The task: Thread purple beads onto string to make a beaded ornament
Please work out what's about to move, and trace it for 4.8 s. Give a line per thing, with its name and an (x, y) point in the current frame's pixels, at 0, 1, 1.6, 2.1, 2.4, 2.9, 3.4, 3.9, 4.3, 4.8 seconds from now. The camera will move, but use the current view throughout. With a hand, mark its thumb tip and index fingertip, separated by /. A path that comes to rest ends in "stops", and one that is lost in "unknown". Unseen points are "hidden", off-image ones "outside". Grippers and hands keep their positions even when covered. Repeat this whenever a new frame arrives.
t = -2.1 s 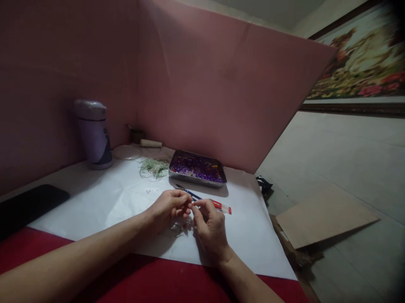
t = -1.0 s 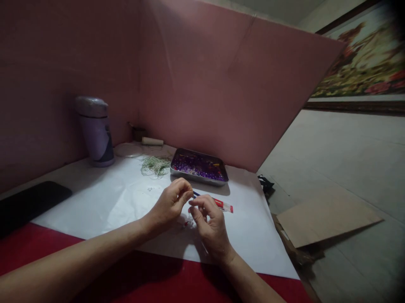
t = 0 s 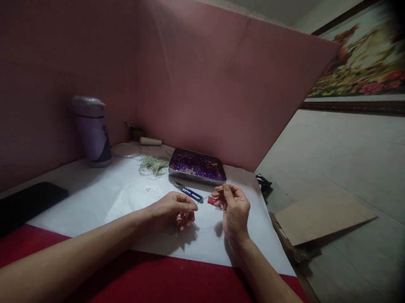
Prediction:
small beaded ornament with thin string: (185, 218) (187, 213) (186, 213) (180, 214) (181, 214) (181, 216) (181, 216) (181, 215) (178, 208) (180, 206)
left hand: (200, 209)/(197, 213) (196, 206)/(192, 210) (193, 207)/(193, 209) (196, 204)/(193, 210) (196, 201)/(195, 209) (195, 207)/(190, 210) (192, 207)/(189, 212) (196, 205)/(189, 210) (191, 195)/(186, 201) (192, 195)/(188, 199)
right hand: (226, 184)/(224, 188) (199, 204)/(196, 211) (198, 206)/(197, 213) (196, 201)/(197, 206) (198, 199)/(198, 205) (199, 199)/(198, 205) (200, 202)/(199, 204) (202, 203)/(198, 204) (197, 204)/(196, 214) (195, 204)/(194, 193)

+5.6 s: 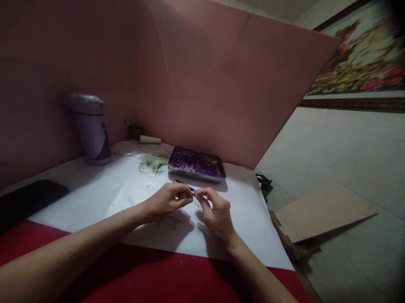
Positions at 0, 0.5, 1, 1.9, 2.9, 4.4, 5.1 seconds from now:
left hand: (193, 199)/(192, 203) (192, 200)/(193, 203) (191, 201)/(198, 198) (193, 194)/(189, 198) (192, 197)/(188, 202) (191, 188)/(191, 191) (190, 190)/(186, 195)
right hand: (200, 195)/(196, 198) (194, 197)/(193, 201) (196, 199)/(197, 190) (196, 196)/(194, 193) (201, 202)/(195, 201) (183, 211)/(182, 213) (202, 193)/(190, 200)

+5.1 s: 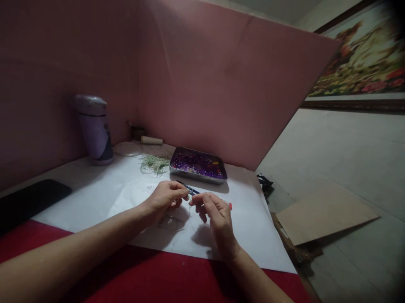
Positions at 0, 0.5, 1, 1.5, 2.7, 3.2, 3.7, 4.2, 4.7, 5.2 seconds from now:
small beaded ornament with thin string: (180, 204) (179, 204) (184, 204) (190, 203) (189, 205) (183, 213) (183, 211) (180, 206) (179, 206) (183, 207)
left hand: (192, 191)/(187, 196) (191, 190)/(187, 195) (192, 192)/(189, 197) (193, 199)/(193, 205) (197, 199)/(192, 204) (195, 205)/(190, 210) (197, 201)/(192, 205) (194, 193)/(189, 197) (194, 193)/(188, 197) (194, 200)/(190, 203)
right hand: (205, 195)/(192, 201) (198, 198)/(192, 204) (197, 198)/(190, 204) (196, 198)/(202, 190) (196, 204)/(191, 197) (204, 193)/(202, 195) (204, 193)/(203, 190) (191, 204)/(192, 212) (186, 217)/(189, 223) (201, 193)/(193, 191)

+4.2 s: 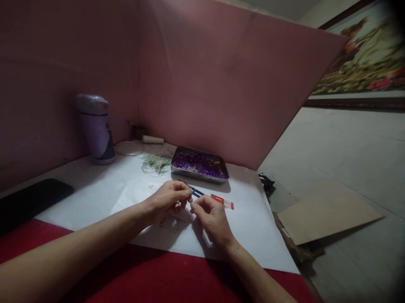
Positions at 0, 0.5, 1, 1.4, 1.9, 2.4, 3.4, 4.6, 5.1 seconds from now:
small beaded ornament with thin string: (182, 205) (181, 206) (185, 207) (185, 211) (185, 214) (183, 209) stops
left hand: (196, 193)/(190, 197) (195, 192)/(190, 197) (196, 200)/(192, 203) (197, 206)/(190, 208) (198, 207)/(192, 209) (198, 199)/(193, 204) (198, 197)/(192, 203) (196, 196)/(194, 204) (195, 198)/(197, 200)
right hand: (192, 203)/(194, 211) (188, 217)/(191, 223) (203, 193)/(195, 191) (201, 195)/(203, 205) (203, 193)/(203, 203) (210, 192)/(205, 185) (201, 194)/(200, 188) (203, 204)/(193, 198) (203, 205)/(194, 197)

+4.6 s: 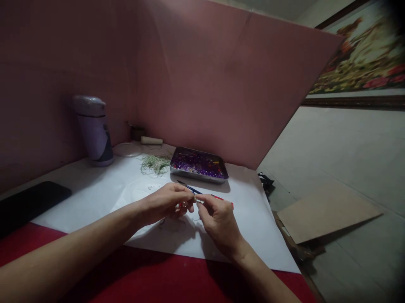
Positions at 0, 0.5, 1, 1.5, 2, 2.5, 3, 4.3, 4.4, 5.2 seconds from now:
left hand: (196, 197)/(194, 205) (195, 199)/(196, 201) (195, 199)/(195, 203) (196, 197)/(198, 206) (193, 188)/(193, 195) (196, 201)/(193, 201) (194, 196)/(193, 193) (193, 196)/(192, 194) (192, 195)/(190, 193) (187, 189)/(186, 188)
right hand: (202, 205)/(192, 198) (203, 206)/(194, 198) (203, 206)/(195, 197) (205, 205)/(195, 193) (204, 202)/(195, 195) (199, 202)/(195, 187) (203, 206)/(196, 202) (200, 209)/(193, 204) (200, 208)/(193, 205) (201, 210)/(191, 207)

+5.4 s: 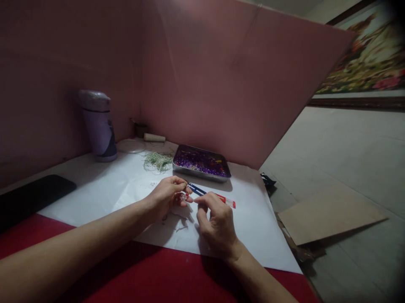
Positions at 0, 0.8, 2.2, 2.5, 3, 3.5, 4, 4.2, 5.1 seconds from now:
small beaded ornament with thin string: (184, 198) (183, 203) (185, 209) (184, 206) (185, 206) (185, 207) stops
left hand: (189, 185)/(188, 184) (191, 192)/(189, 191) (197, 205)/(196, 206) (197, 201)/(196, 201) (197, 201)/(196, 201) (195, 202)/(194, 204) (196, 202)/(200, 205) (195, 203)/(203, 203) (202, 200)/(198, 204)
right hand: (204, 208)/(194, 204) (204, 204)/(194, 196) (202, 199)/(198, 202) (203, 196)/(201, 196) (198, 195)/(198, 202) (198, 196)/(198, 203) (200, 195)/(202, 202) stops

